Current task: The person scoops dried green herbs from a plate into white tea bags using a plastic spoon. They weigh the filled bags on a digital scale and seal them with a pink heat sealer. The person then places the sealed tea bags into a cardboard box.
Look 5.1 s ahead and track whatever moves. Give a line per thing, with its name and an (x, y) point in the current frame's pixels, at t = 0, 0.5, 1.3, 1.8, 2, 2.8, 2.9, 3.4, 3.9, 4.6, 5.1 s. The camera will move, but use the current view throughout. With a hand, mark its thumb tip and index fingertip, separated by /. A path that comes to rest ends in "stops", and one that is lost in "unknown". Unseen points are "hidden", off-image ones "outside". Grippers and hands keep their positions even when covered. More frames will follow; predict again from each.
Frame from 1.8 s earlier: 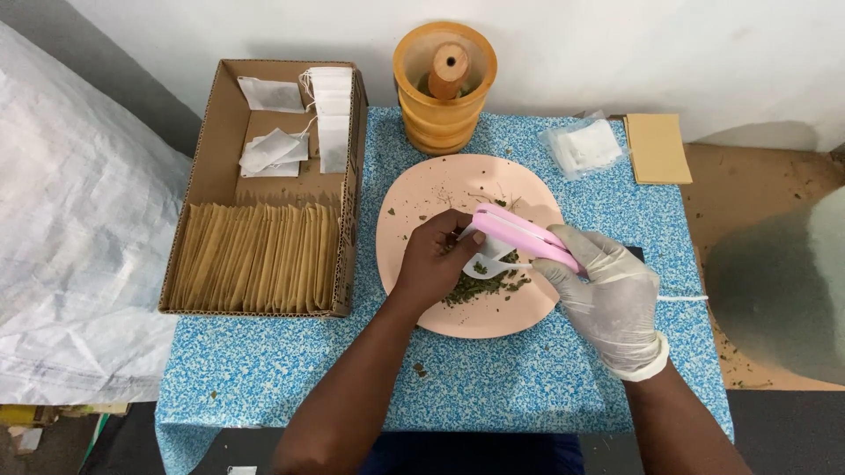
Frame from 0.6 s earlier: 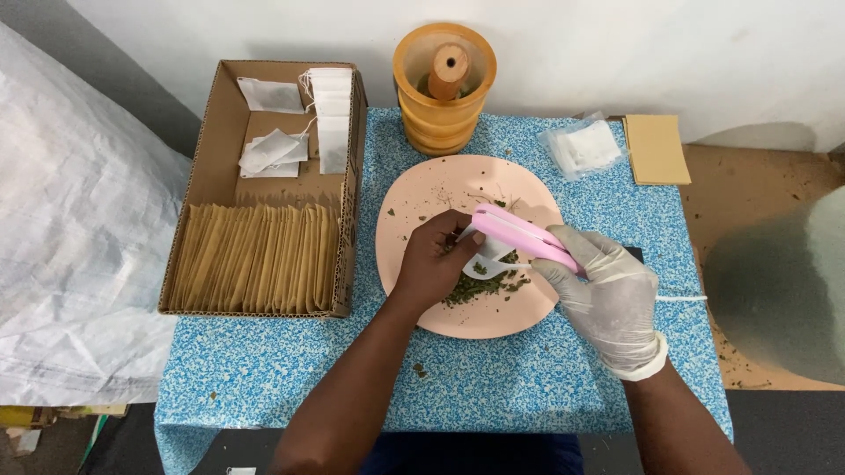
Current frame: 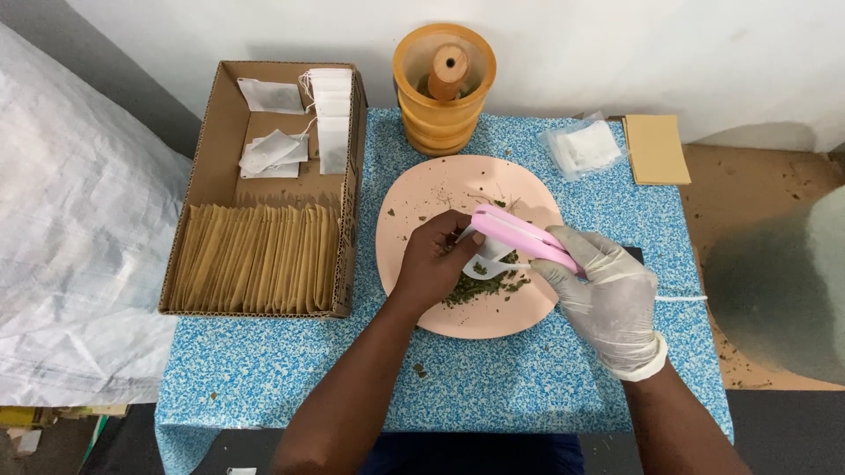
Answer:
pink heat sealer: (533, 239) (534, 238) (532, 239) (532, 238) (532, 238) (626, 204) (650, 200) (664, 219) (657, 225) (662, 231) (662, 231)
white filled tea bag: (490, 247) (491, 246) (490, 247) (491, 247) (491, 246) (494, 236) (496, 236) (499, 237) (500, 241) (528, 253) (461, 294)
left hand: (475, 230)/(481, 229) (477, 230)/(483, 229) (474, 230)/(481, 231) (472, 230)/(479, 234) (474, 230)/(480, 235) (480, 231)/(478, 241) (481, 231)/(478, 243) (482, 234)/(484, 237) (485, 235)/(486, 240) (517, 254)/(515, 257) (439, 295)/(444, 303)
right hand: (532, 259)/(555, 226) (532, 261)/(552, 228) (530, 260)/(554, 225) (532, 261)/(556, 226) (533, 258)/(556, 225) (616, 232)/(642, 184) (646, 220)/(661, 193) (654, 229)/(684, 209) (653, 235)/(678, 215) (540, 254)/(547, 225) (495, 278)/(490, 256)

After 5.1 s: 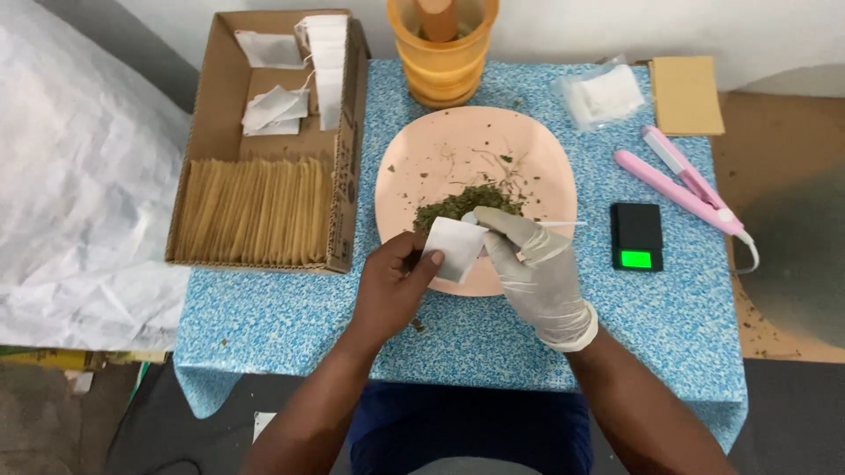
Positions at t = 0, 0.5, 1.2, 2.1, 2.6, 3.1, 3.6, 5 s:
white filled tea bag: (453, 248) (421, 273) (437, 273) (450, 269) (445, 270) (442, 270) (432, 275) (418, 298)
brown paper envelope: (687, 95) (687, 95) (687, 95) (680, 101) (688, 101) (695, 103) (667, 83) (488, 158)
left hand: (431, 250)/(438, 258) (395, 271)/(397, 268) (413, 213)/(416, 204) (454, 159)/(463, 153) (448, 162)/(456, 157) (443, 163)/(449, 158) (462, 168)/(467, 158) (470, 197)/(469, 177)
right hand: (488, 232)/(483, 209) (440, 252)/(432, 239) (629, 143)/(639, 130) (697, 121)/(724, 108) (708, 118)/(724, 111) (720, 120)/(730, 116) (711, 101)/(715, 87) (475, 205)/(481, 177)

